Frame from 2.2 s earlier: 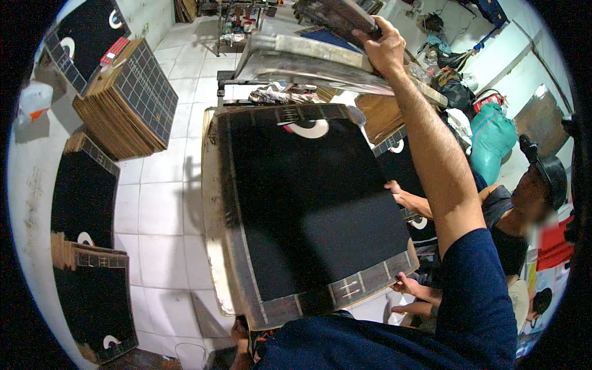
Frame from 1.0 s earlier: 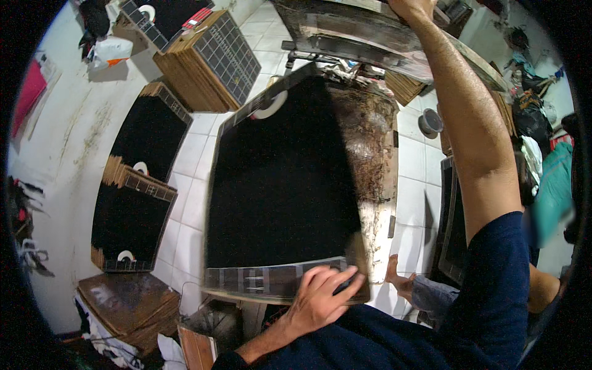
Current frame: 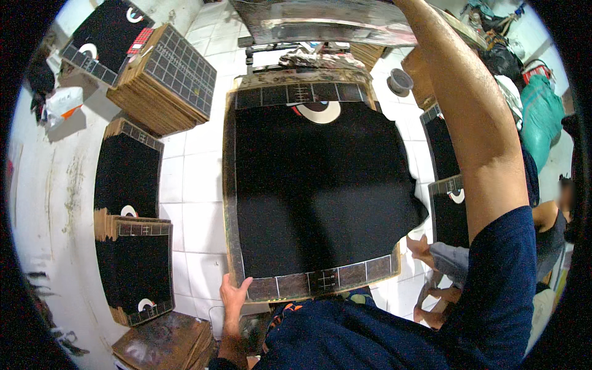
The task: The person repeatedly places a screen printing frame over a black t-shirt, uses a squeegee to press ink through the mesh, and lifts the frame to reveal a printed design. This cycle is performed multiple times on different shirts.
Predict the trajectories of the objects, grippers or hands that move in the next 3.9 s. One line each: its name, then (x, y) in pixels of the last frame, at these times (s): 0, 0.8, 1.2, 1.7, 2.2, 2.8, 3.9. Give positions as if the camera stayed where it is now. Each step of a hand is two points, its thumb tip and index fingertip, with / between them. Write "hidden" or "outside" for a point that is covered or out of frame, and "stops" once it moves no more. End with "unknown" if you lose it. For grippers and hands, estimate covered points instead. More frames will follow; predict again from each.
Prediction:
wooden squeegee: hidden hidden (348, 48) (326, 115) (316, 87) (316, 85) (324, 107)
hinged screen printing frame: (333, 20) (339, 5) (355, 83) (336, 133) stops
left hand: (249, 276)/(233, 273) (250, 265)/(226, 265) (237, 159)/(249, 145) (287, 207)/(253, 193) (295, 213)/(259, 190) (293, 214)/(260, 190) (285, 211)/(256, 186)
right hand: outside outside (366, 63)/(366, 45) (329, 117)/(323, 108) (315, 93)/(316, 83) (316, 92)/(317, 82) (325, 113)/(325, 101)

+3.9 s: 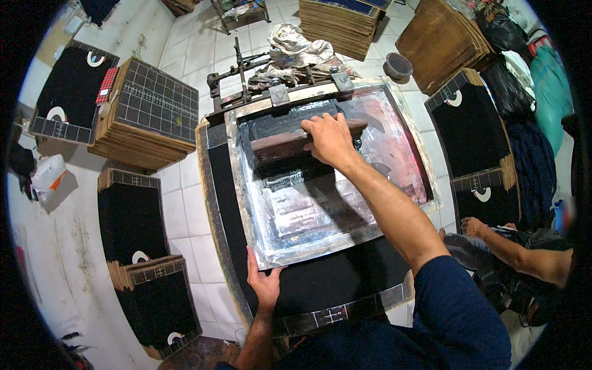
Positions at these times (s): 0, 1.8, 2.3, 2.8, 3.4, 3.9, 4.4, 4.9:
wooden squeegee: (308, 141) outside outside outside outside outside outside outside
hinged screen printing frame: (328, 171) (326, 59) (301, 15) (293, 8) (302, 18) (301, 22) (309, 20) (290, 12)
black t-shirt on a board: hidden hidden hidden (212, 274) (266, 315) (278, 254) (316, 240) (313, 237)
left hand: (283, 264)/(247, 245) (246, 297)/(251, 295) (289, 326)/(281, 324) (217, 312)/(217, 315) (380, 346)/(381, 342) (252, 337)/(255, 340) (253, 315)/(252, 317) (263, 322)/(247, 321)
right hand: (310, 147)/(308, 133) outside outside outside outside outside outside unknown

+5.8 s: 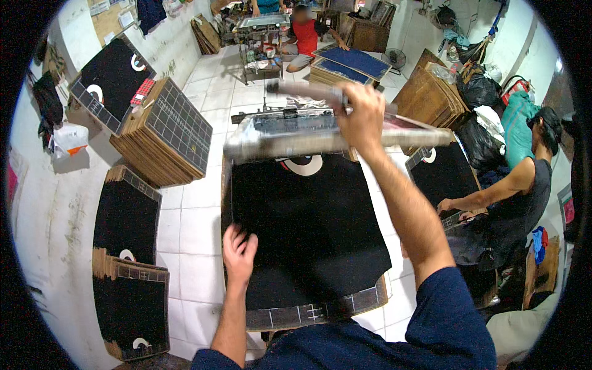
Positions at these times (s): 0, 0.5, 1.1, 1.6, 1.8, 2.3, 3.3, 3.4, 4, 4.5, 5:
wooden squeegee: (328, 95) (317, 188) (302, 154) (301, 149) (304, 156) (311, 183) (301, 149) (305, 167) (325, 180) (319, 54) (320, 37)
hinged screen printing frame: (328, 132) (321, 190) (315, 193) (315, 193) (315, 193) (318, 193) (320, 190) (320, 190) (329, 172) (330, 106) (322, 90)
left hand: (244, 241)/(233, 227) (267, 253)/(252, 253) (285, 265)/(254, 244) (286, 266)/(254, 245) (285, 266)/(254, 245) (281, 260)/(249, 242) (280, 256)/(240, 239) (280, 257)/(241, 240) (265, 229)/(228, 203) (248, 320)/(249, 317) (266, 339)/(262, 337)
right hand: (340, 110)/(339, 90) (319, 190)/(313, 182) (305, 158)/(302, 151) (302, 157)/(301, 146) (304, 162)/(303, 151) (314, 184)/(311, 177) (302, 156)/(298, 145) (308, 169)/(302, 160) (340, 188)/(333, 174) (331, 70)/(343, 52) (332, 53)/(344, 37)

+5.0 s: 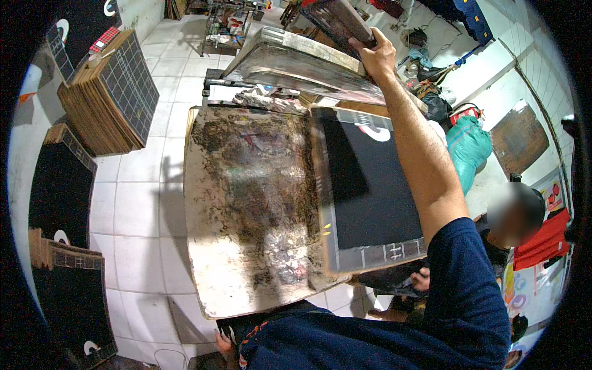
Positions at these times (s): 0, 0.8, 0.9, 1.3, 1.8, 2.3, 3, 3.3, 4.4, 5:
wooden squeegee: (342, 23) (344, 26) (349, 33) (348, 33) (346, 34) hidden hidden hidden (280, 152) (258, 133)
hinged screen printing frame: (314, 70) (323, 66) (323, 68) (320, 71) (322, 69) (318, 77) (306, 68) (304, 71) (282, 172) (282, 172)
black t-shirt on a board: hidden (180, 272) (204, 274) (254, 235) (226, 228) (262, 223) (261, 219) (259, 217) (271, 260) (271, 260)
left hand: (223, 331)/(218, 329) (139, 265)/(133, 265) (162, 291)/(156, 290) (361, 286)/(362, 267) (169, 328)/(174, 335) (192, 304)/(194, 311) (209, 306)/(187, 301) (206, 304)/(179, 300) (247, 245)/(215, 224) (245, 249)/(217, 226)
right hand: (348, 40)/(362, 31) (344, 31)/(356, 23) (341, 30)/(353, 20) (338, 28)/(348, 20) (342, 35)/(351, 27) (346, 38)/(358, 30) (348, 19)/(359, 11) (347, 13)/(358, 9) (279, 156)/(279, 146) (258, 137)/(256, 126)

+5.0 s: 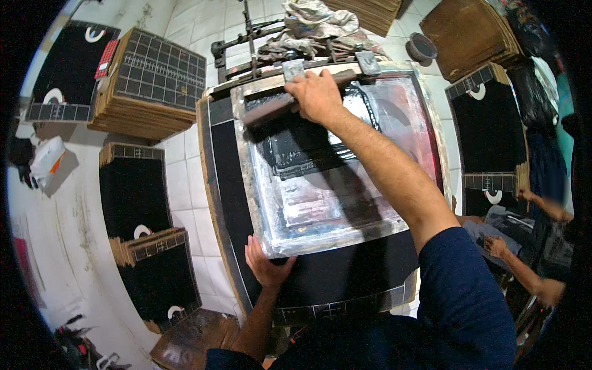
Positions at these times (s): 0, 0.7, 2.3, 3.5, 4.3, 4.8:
wooden squeegee: (298, 100) (314, 121) (313, 92) (330, 141) (327, 146) (359, 221)
hinged screen printing frame: (335, 159) (335, 159) (335, 159) (342, 162) (342, 159) (370, 185)
left hand: (296, 253)/(257, 238) (294, 255)/(253, 239) (297, 256)/(259, 238) (291, 253)/(253, 233) (292, 251)/(250, 231) (267, 262)/(210, 239)
right hand: (300, 106)/(293, 91) (316, 121)/(310, 115) (317, 99)/(312, 89) (334, 148)/(328, 131) (336, 150)/(327, 139) (376, 229)/(371, 220)

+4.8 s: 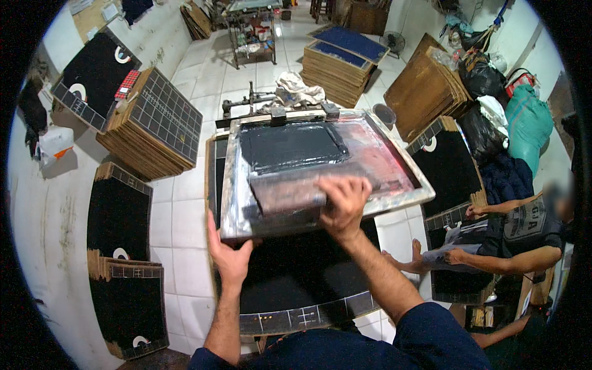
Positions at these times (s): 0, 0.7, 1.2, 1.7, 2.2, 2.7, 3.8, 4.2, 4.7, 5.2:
wooden squeegee: (314, 191) (311, 26) (306, 24) (304, 21) (299, 25) (300, 26) (299, 29) (305, 28) (309, 18) (306, 26)
hinged screen printing frame: (319, 168) (318, 82) (318, 80) (321, 80) (320, 89) (315, 85) (313, 83) (309, 79) (313, 73) (311, 78)
black t-shirt on a board: hidden hidden hidden (199, 257) (185, 286) (169, 308) (256, 273) (264, 243) (278, 233) (292, 248)
left hand: (248, 240)/(209, 210) (265, 328)/(263, 329) (258, 340)/(252, 339) (195, 303)/(193, 304) (158, 295)/(153, 288) (144, 331)/(137, 326) (333, 330)/(338, 312) (224, 313)/(207, 314) (208, 321)/(217, 324) (231, 319)/(216, 319)
right hand: (327, 202)/(321, 185) (327, 44)/(338, 24) (324, 42)/(336, 21) (319, 40)/(332, 17) (309, 40)/(318, 16) (300, 37)/(308, 15) (300, 42)/(306, 17) (310, 40)/(314, 14) (317, 28)/(325, 5) (316, 32)/(329, 12)

